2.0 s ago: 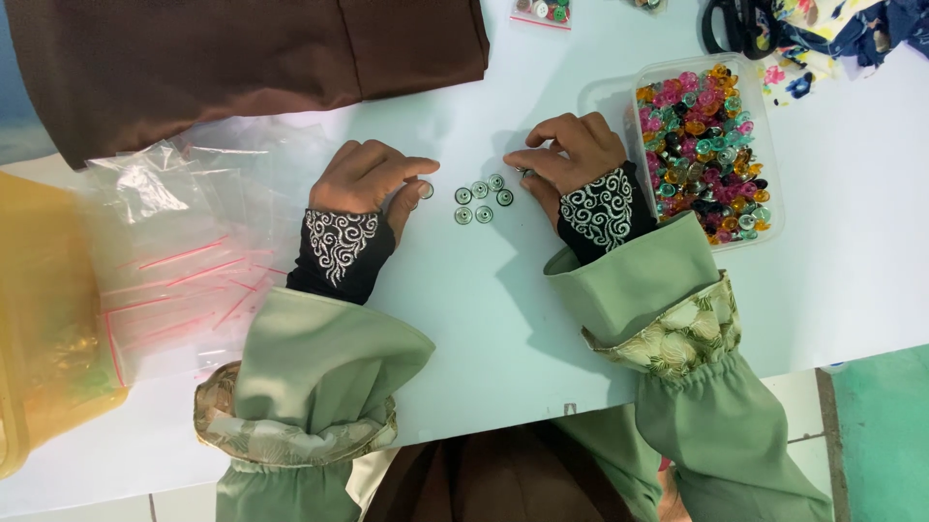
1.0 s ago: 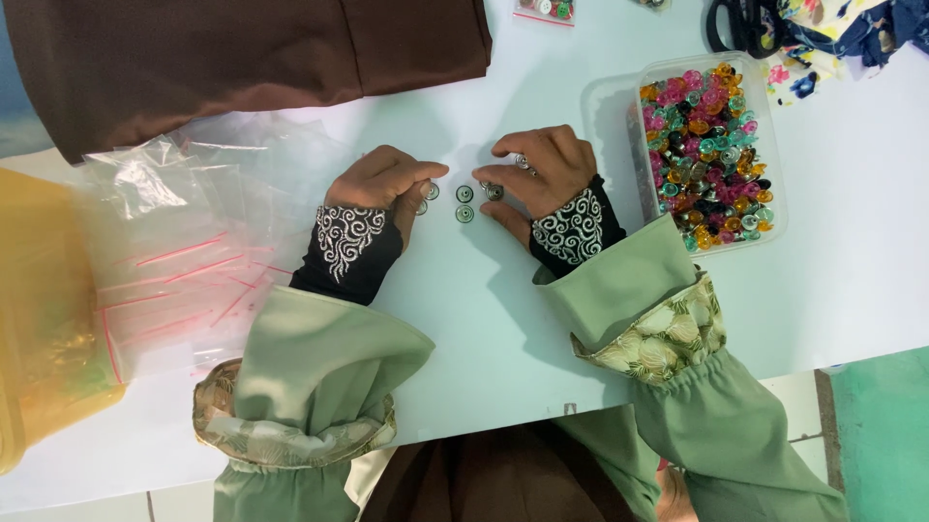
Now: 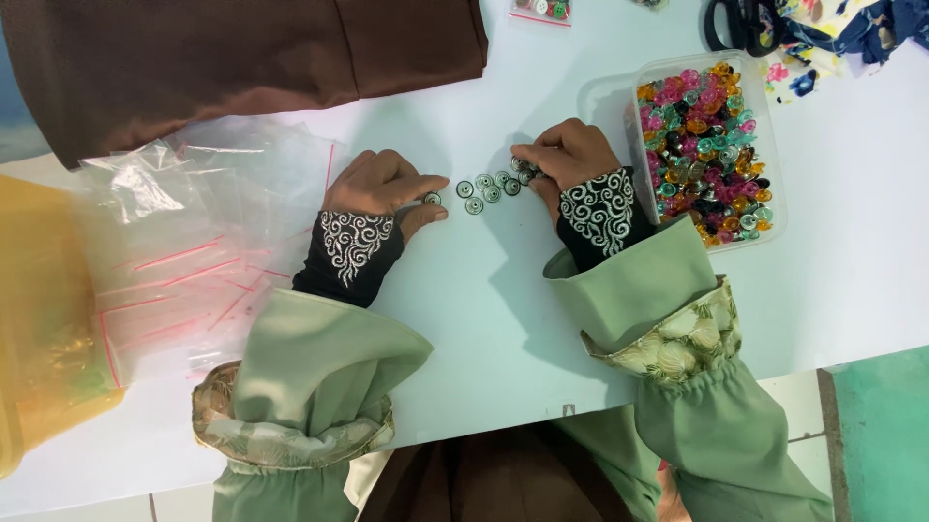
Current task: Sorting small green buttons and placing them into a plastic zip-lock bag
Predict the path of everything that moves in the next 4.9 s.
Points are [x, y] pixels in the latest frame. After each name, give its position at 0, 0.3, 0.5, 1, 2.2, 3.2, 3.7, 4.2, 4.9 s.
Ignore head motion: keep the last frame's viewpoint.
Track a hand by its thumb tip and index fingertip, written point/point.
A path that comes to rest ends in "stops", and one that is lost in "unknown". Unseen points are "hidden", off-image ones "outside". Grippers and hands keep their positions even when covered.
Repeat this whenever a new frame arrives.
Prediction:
small clear zip-lock bag: hidden hidden hidden hidden hidden hidden hidden [142, 187] [347, 154]
small green button: [434, 204] [439, 204] [444, 220] hidden hidden hidden hidden hidden hidden
left hand: [439, 200]/[439, 180] [442, 203]/[439, 177] [438, 186]/[437, 171] [424, 178]/[433, 163] [565, 279]/[564, 276] [593, 254]/[602, 221] [175, 231]/[66, 191] [190, 234]/[51, 194] [325, 161]/[332, 140]
right hand: [530, 164]/[519, 136] [518, 184]/[510, 150] [494, 183]/[486, 155] [432, 242]/[440, 239] [622, 266]/[607, 263] [751, 233]/[726, 230] [335, 252]/[297, 220] [159, 169]/[156, 156] [403, 167]/[407, 157]

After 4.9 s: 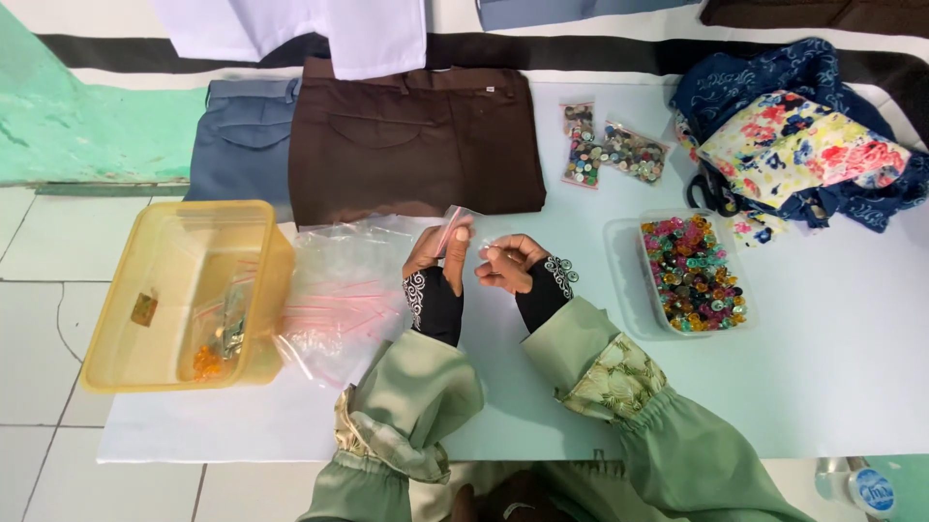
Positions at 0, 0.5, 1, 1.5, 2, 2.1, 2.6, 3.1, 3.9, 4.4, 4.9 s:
small clear zip-lock bag: [464, 235] [490, 242] [505, 257] [504, 239] [512, 240] [514, 238] [512, 242] [503, 253] [500, 242] [510, 248] [522, 266]
left hand: [464, 228]/[468, 219] [504, 236]/[489, 236] [499, 237]/[493, 258] [518, 266]/[485, 204] [495, 235]/[484, 202] [492, 231]/[485, 205] [527, 256]/[516, 216] [515, 251]/[512, 233] [512, 252]/[502, 222] [522, 260]/[513, 225] [542, 280]/[535, 248]
right hand: [490, 252]/[492, 248] [526, 254]/[531, 230] [513, 269]/[515, 262] [528, 255]/[524, 251] [541, 246]/[535, 239] [542, 246]/[534, 240] [516, 265]/[513, 245] [504, 276]/[500, 248] [548, 280]/[542, 251] [546, 266]/[539, 267] [539, 250]/[536, 242]

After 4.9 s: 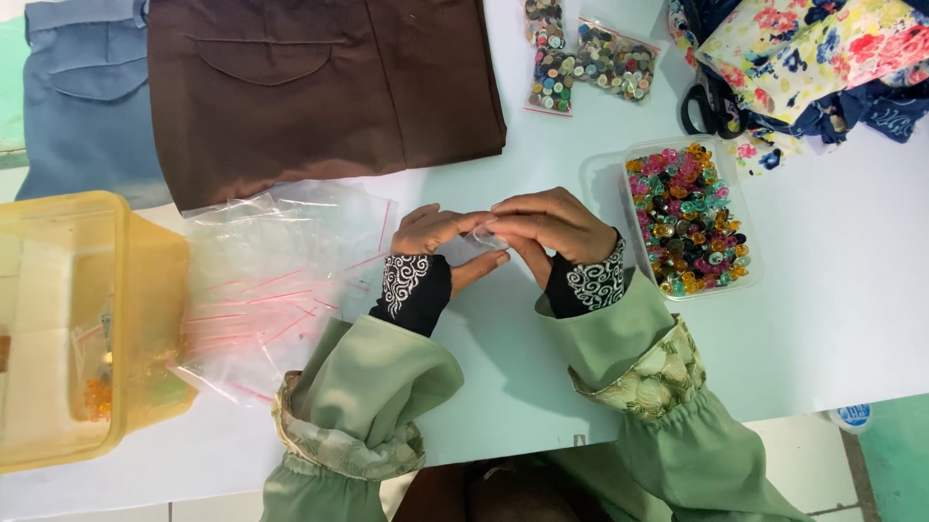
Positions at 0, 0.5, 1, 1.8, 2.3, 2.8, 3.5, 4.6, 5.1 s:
small clear zip-lock bag: [479, 239] [475, 236] [467, 238] [444, 210] [462, 216] [464, 239] [443, 205] [468, 219] [456, 210]
left hand: [504, 254]/[492, 215] [499, 263]/[492, 217] [501, 258]/[486, 212] [457, 232]/[444, 183] [479, 238]/[466, 192] [498, 252]/[486, 203] [462, 219]/[444, 180] [486, 243]/[469, 193] [473, 236]/[453, 184]
right hand: [494, 230]/[489, 221] [503, 237]/[489, 228] [490, 250]/[470, 225] [482, 248]/[487, 253] [518, 210]/[512, 211] [497, 232]/[478, 230] [484, 253]/[485, 250] [513, 212]/[507, 201] [498, 244]/[496, 250]

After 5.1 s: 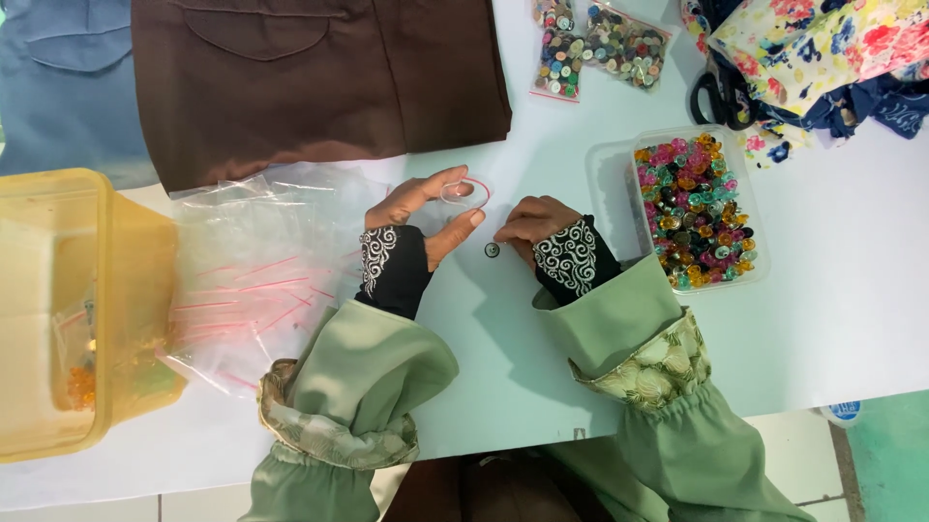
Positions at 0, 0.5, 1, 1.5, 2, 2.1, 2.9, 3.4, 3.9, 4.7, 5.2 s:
small clear zip-lock bag: [460, 199] [478, 220] [452, 193] [478, 228] [465, 200] [465, 202] [465, 203] [469, 209] [472, 211] [489, 229] [494, 229]
small green button: [492, 249] [492, 249] [495, 238] [499, 224] hidden hidden hidden hidden hidden hidden hidden
small green button: [524, 249] [524, 249] [524, 249] [524, 249] [525, 250] [517, 250] [507, 251] [529, 215] hidden hidden hidden
left hand: [477, 226]/[458, 171] [475, 232]/[488, 189] [472, 211]/[452, 164] [505, 241]/[494, 191] [482, 222]/[463, 171] [482, 224]/[465, 171] [481, 226]/[464, 175] [485, 232]/[468, 181] [488, 229]/[475, 181] [510, 247]/[498, 195] [519, 263]/[507, 197]
right hand: [501, 234]/[499, 240] [504, 219]/[504, 199] [481, 250]/[479, 257] [504, 224]/[502, 205] [536, 246]/[527, 241] [526, 241]/[518, 242] [510, 248]/[508, 244] [540, 214]/[538, 208] [535, 207]/[535, 196] [514, 215]/[515, 205] [514, 217]/[524, 208]

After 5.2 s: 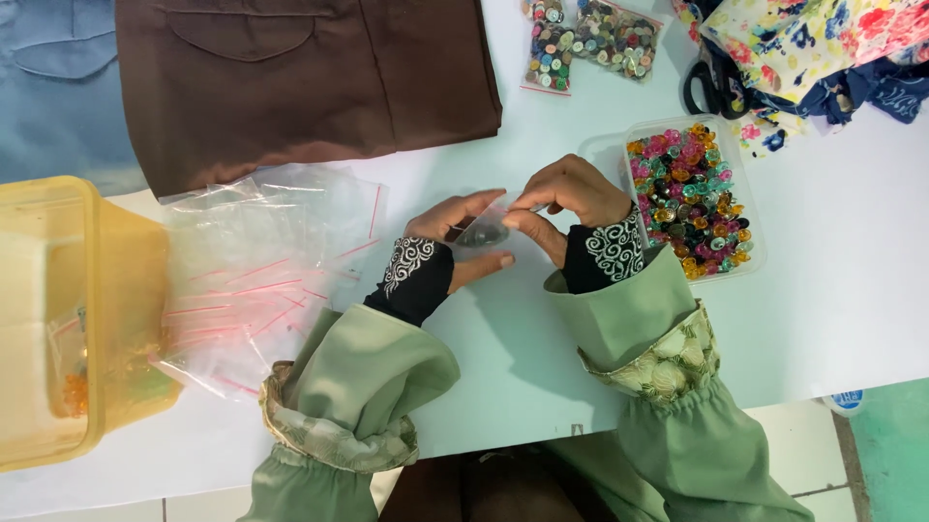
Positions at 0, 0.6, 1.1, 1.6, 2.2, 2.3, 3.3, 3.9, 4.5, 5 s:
small clear zip-lock bag: [485, 225] [500, 221] [504, 219] [492, 221] [502, 212] [505, 211] [497, 212] [484, 242] [501, 196] [486, 224]
left hand: [511, 258]/[498, 193] [512, 261]/[509, 212] [507, 261]/[507, 210] [510, 234]/[514, 215] [511, 265]/[510, 207] [516, 261]/[516, 209] [492, 225]/[484, 202] [485, 211]/[482, 206] [501, 229]/[482, 182] [496, 229]/[496, 203]
right hand: [504, 213]/[513, 203] [524, 186]/[532, 157] [532, 183]/[537, 156] [516, 198]/[518, 174] [521, 184]/[531, 194] [527, 178]/[532, 193] [509, 201]/[505, 207] [494, 208]/[495, 219] [516, 190]/[512, 193] [510, 199]/[515, 177]

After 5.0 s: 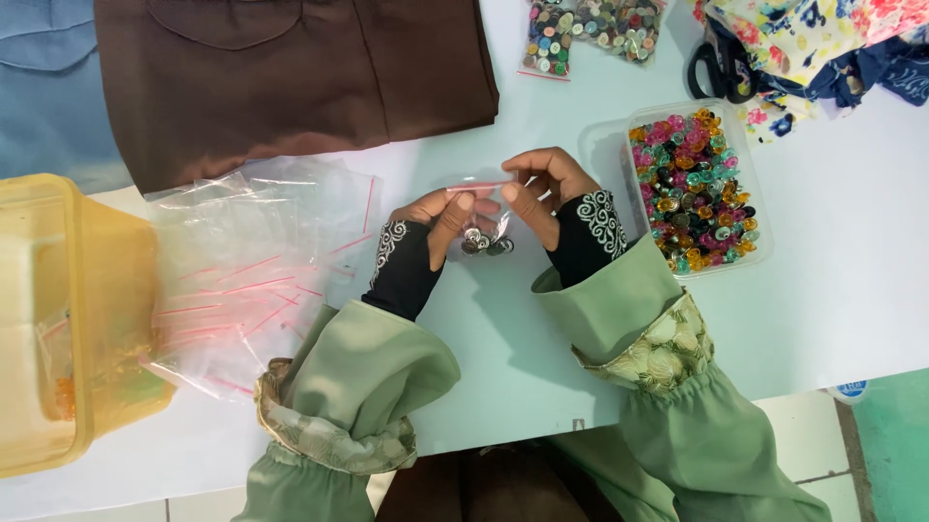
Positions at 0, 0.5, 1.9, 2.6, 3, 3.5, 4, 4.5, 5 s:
small clear zip-lock bag: [482, 216] [482, 223] [479, 169] [482, 174] [453, 212] outside [75, 321] hidden hidden
left hand: [492, 221]/[492, 194] [477, 204]/[480, 196] [470, 199]/[488, 181] [482, 205]/[467, 177] [441, 234]/[431, 201] outside [101, 328]/[110, 305] [154, 387]/[93, 347] [648, 205]/[654, 179]
right hand: [506, 190]/[511, 167] [493, 199]/[501, 198] [497, 208]/[498, 180] [490, 204]/[493, 186] [465, 215]/[467, 206] [51, 320]/[8, 249] [53, 340]/outside [390, 350]/[374, 330] [709, 204]/[706, 197]

